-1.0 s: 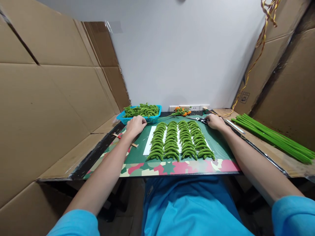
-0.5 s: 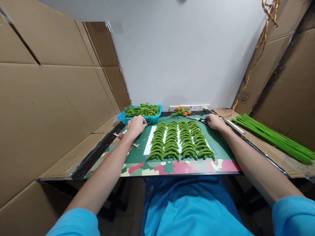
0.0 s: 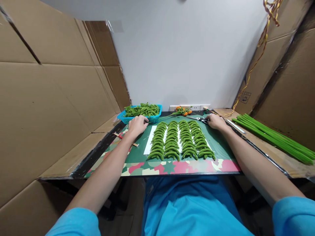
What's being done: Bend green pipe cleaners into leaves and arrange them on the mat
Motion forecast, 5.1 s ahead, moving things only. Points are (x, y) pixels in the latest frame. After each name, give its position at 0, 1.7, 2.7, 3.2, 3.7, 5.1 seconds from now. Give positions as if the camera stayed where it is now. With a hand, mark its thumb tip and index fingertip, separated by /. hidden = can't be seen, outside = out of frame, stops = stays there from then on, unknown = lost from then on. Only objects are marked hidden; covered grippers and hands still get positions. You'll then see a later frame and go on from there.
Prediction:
left hand: (147, 124)/(148, 122) (147, 124)/(148, 123) (149, 121)/(149, 123) (152, 117)/(151, 122) (153, 119)/(152, 122) (150, 121)/(150, 121)

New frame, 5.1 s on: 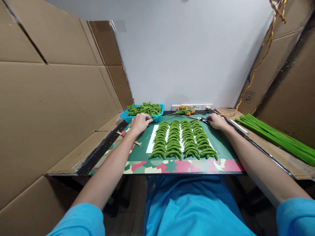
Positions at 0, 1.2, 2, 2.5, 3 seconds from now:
black and white scissors: (204, 120) (208, 103) (207, 110) (217, 115) (217, 118)
right hand: (209, 121)/(206, 120) (206, 108)/(214, 104) (204, 112)/(211, 115) (222, 118)/(221, 114) (220, 119)/(219, 115)

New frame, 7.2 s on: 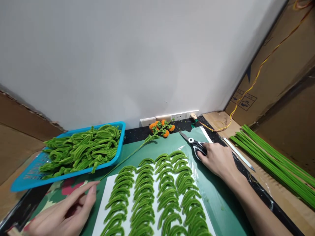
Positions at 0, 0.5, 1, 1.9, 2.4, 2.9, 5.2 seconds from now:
black and white scissors: (194, 144) (195, 145) (196, 140) (201, 140) (202, 140) (204, 138) (206, 138)
right hand: (200, 150)/(205, 154) (200, 151)/(205, 156) (200, 149)/(206, 148) (206, 148)/(209, 149) (207, 148)/(210, 142) (211, 147)/(213, 138) (209, 147)/(213, 142)

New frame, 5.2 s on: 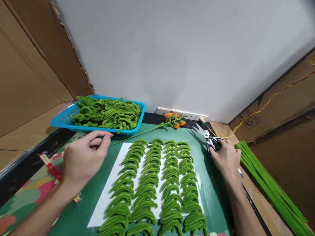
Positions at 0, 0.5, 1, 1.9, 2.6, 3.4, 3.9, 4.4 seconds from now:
black and white scissors: (209, 138) (217, 136) (220, 133) (202, 141) (203, 145) (204, 150) (206, 149) (204, 143)
right hand: (210, 145)/(214, 143) (211, 140)/(217, 145) (216, 139)/(218, 143) (208, 147)/(208, 142) (209, 151)/(210, 149) (208, 150)/(209, 152) (206, 149)/(204, 149) (204, 148)/(201, 147)

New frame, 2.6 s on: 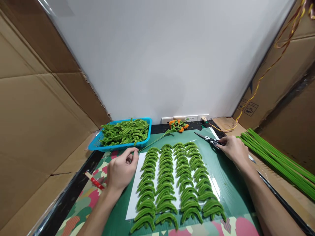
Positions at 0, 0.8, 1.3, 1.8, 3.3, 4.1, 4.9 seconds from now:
left hand: (136, 152)/(138, 153) (124, 152)/(128, 146) (132, 153)/(137, 147) (137, 150)/(141, 148) (153, 146)/(158, 150) (152, 148)/(157, 151) (150, 146)/(155, 149)
right hand: (217, 144)/(218, 142) (215, 144)/(218, 146) (211, 143)/(211, 143) (210, 142)/(208, 142) (209, 140)/(207, 133) (212, 139)/(209, 140) (211, 140)/(209, 141)

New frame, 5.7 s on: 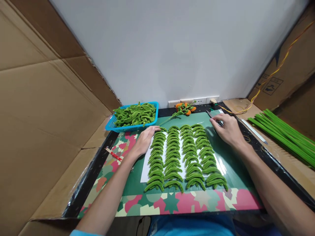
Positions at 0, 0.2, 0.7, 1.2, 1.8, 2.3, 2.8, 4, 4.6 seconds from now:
left hand: (155, 127)/(161, 130) (153, 128)/(160, 128) (150, 131)/(159, 132) (150, 131)/(159, 131) (150, 130)/(158, 132) (150, 131)/(157, 135) (151, 132)/(158, 134) (151, 129)/(152, 127) (139, 128)/(142, 128)
right hand: (210, 120)/(208, 123) (180, 126)/(180, 128) (162, 132)/(162, 131) (164, 131)/(163, 131) (163, 130)/(163, 131) (161, 132)/(161, 134) (165, 123)/(166, 126) (265, 109)/(265, 107) (265, 117)/(264, 117)

